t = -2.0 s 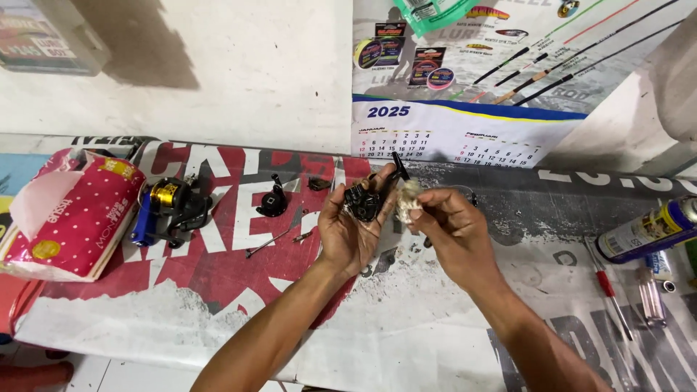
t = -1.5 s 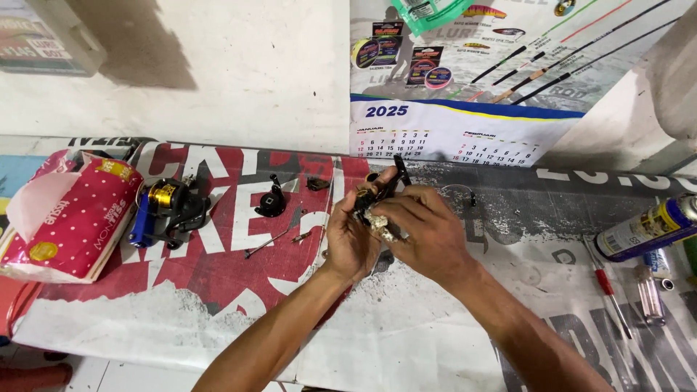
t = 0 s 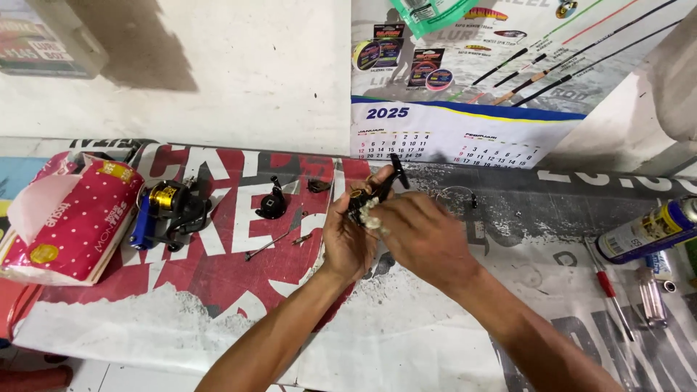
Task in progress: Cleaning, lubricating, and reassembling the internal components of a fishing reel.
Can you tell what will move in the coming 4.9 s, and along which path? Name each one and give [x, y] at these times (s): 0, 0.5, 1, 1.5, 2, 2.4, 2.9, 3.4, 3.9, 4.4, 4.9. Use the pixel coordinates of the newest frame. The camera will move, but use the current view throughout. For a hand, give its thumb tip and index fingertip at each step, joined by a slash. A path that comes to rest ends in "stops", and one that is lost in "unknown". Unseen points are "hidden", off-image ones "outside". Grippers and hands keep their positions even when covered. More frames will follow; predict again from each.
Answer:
black fishing reel body: [360, 205] [359, 206] [355, 200] [363, 209] [361, 209] [361, 206] [366, 207] [377, 218] [372, 213] [365, 211] [364, 210]
crumpled stained white tissue: [371, 212] [367, 220] [378, 209] [412, 211] [376, 219] [366, 224] [368, 220] [396, 216] [371, 234] [392, 205] [367, 232]
left hand: [346, 195]/[371, 193] [347, 200]/[362, 198] [334, 186]/[357, 184] [340, 185]/[367, 187] [347, 199]/[368, 200] [349, 199]/[370, 199] [353, 193]/[382, 193] [362, 191]/[388, 200] [357, 200]/[388, 198] [347, 187]/[376, 185] [340, 188]/[385, 196]
right hand: [379, 220]/[374, 214] [374, 222]/[362, 207] [387, 217]/[382, 209] [424, 225]/[417, 216] [384, 233]/[370, 220] [379, 228]/[364, 219] [373, 236]/[361, 225] [409, 226]/[406, 226] [385, 239]/[366, 235] [404, 212]/[399, 197] [380, 235]/[375, 231]

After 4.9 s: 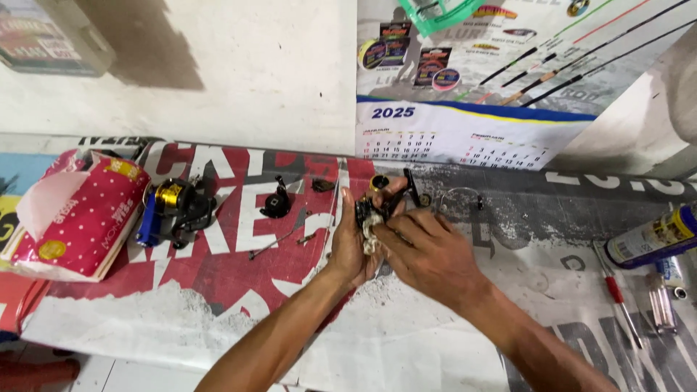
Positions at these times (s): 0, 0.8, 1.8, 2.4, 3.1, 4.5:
black fishing reel body: [368, 211] [368, 211] [364, 212] [368, 210] [366, 226] [363, 215]
crumpled stained white tissue: [370, 234] [376, 226] [378, 224] [365, 227] [373, 237] [436, 222]
left hand: [344, 189]/[389, 197] [348, 189]/[386, 203] [343, 187]/[380, 193] [345, 189]/[386, 199] [319, 246]/[395, 222] [354, 215]/[378, 219]
right hand: [384, 237]/[379, 232] [390, 228]/[383, 221] [392, 229]/[394, 231] [382, 235]/[374, 233] [381, 245]/[378, 250] [442, 236]/[435, 228]

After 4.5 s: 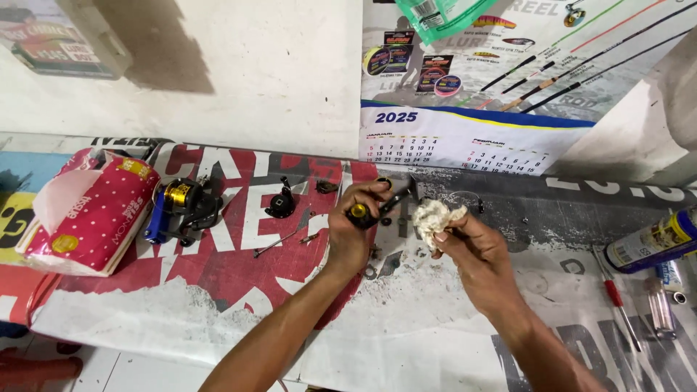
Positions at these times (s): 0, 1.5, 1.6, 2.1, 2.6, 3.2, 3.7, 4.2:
black fishing reel body: [363, 213] [363, 203] [364, 203] [369, 201] [370, 196] [368, 199] [366, 201] [421, 213]
crumpled stained white tissue: [433, 221] [412, 218] [409, 212] [368, 218] [371, 215] [374, 212] [398, 224] [427, 234]
left hand: [354, 212]/[378, 218] [337, 179]/[368, 185] [338, 181]/[368, 186] [354, 188]/[378, 189] [354, 188]/[381, 192] [348, 187]/[379, 188] [342, 183]/[372, 186] [402, 190]/[431, 199]
right hand: [439, 235]/[432, 227] [418, 215]/[404, 207] [426, 210]/[405, 203] [385, 221]/[375, 223] [380, 217]/[378, 209] [383, 225]/[382, 219] [409, 239]/[404, 232] [433, 253]/[425, 249]

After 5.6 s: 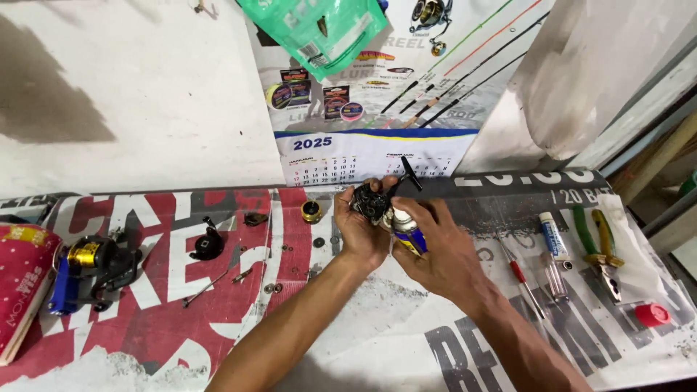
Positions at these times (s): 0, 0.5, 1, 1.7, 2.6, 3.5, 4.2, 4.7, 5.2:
black fishing reel body: [371, 203] [366, 202] [367, 202] [368, 201] [367, 203] [361, 205] [404, 217] [372, 207] [342, 214]
crumpled stained white tissue: [384, 222] [380, 221] [382, 221] [386, 224] [385, 220] [378, 223] [416, 236] [389, 223] [359, 227]
blue and yellow spray can: [411, 234] [401, 224] [407, 214] [407, 219] [415, 209] [405, 218] [565, 213] [555, 205] [538, 198]
left hand: [347, 189]/[371, 189] [343, 186]/[368, 186] [345, 185]/[369, 188] [348, 186]/[371, 185] [345, 184]/[370, 187] [344, 184]/[365, 192] [385, 197]/[408, 206] [354, 190]/[375, 197] [317, 195]/[341, 201]
right hand: [396, 243]/[396, 202] [395, 232]/[385, 192] [400, 225]/[386, 191] [400, 232]/[381, 202] [407, 221]/[391, 183] [399, 228]/[374, 202] [552, 203]/[611, 185] [541, 198]/[601, 174] [371, 277]/[373, 226]

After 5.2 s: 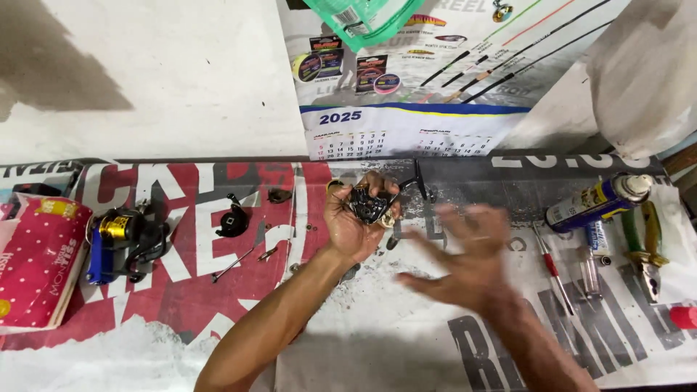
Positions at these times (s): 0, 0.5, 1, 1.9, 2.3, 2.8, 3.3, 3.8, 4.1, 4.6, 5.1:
black fishing reel body: [369, 204] [356, 199] [360, 195] [355, 195] [361, 198] [363, 197] [360, 195] [359, 197] [360, 193] [363, 192] [364, 198]
left hand: [344, 182]/[369, 190] [334, 185]/[359, 188] [335, 183]/[359, 186] [338, 173]/[358, 173] [359, 190]/[366, 188] [346, 176]/[369, 180] [345, 174]/[366, 175] [347, 187]/[370, 186] [344, 179]/[366, 185] [343, 174]/[370, 178] [354, 220]/[371, 188]
right hand: [398, 272]/[406, 226] [351, 260]/[355, 219] [343, 254]/[352, 213] [346, 257]/[358, 209] [347, 254]/[367, 199] [350, 253]/[369, 192] [344, 252]/[370, 193] [351, 246]/[367, 202] [351, 257]/[360, 214] [345, 252]/[360, 202] [356, 244]/[367, 206]

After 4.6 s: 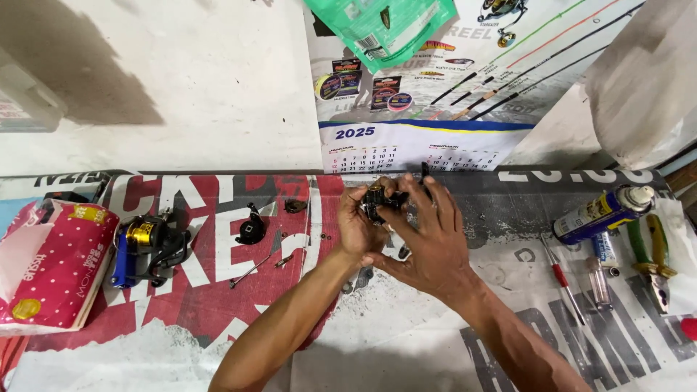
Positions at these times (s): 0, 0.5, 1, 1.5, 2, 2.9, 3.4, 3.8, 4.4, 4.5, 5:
black fishing reel body: [379, 201] [379, 207] [373, 198] [372, 191] [369, 190] [420, 205] [449, 217] [437, 213] stops
crumpled stained white tissue: hidden hidden [387, 217] [385, 214] [398, 209] [425, 237] [454, 248] [445, 246] [442, 243] stops
blue and yellow spray can: [600, 213] [600, 213] [600, 213] [600, 213] [600, 213] [600, 213] [612, 219] [472, 249] [463, 242] [463, 242] [480, 247]
left hand: [361, 185]/[385, 189] [371, 228]/[386, 198] [354, 177]/[372, 187] [353, 176]/[374, 175] [347, 174]/[370, 175] [402, 188]/[427, 196] [431, 198]/[455, 208] [416, 194]/[439, 200] [414, 187]/[440, 194] stops
right hand: [363, 257]/[377, 210] [373, 250]/[383, 214] [396, 233]/[400, 189] [387, 216]/[387, 204] [403, 214]/[403, 199] [554, 226]/[616, 224] [579, 212]/[651, 199] [459, 257]/[459, 220] [454, 252]/[448, 214] [454, 254]/[449, 214] [462, 256]/[467, 212]

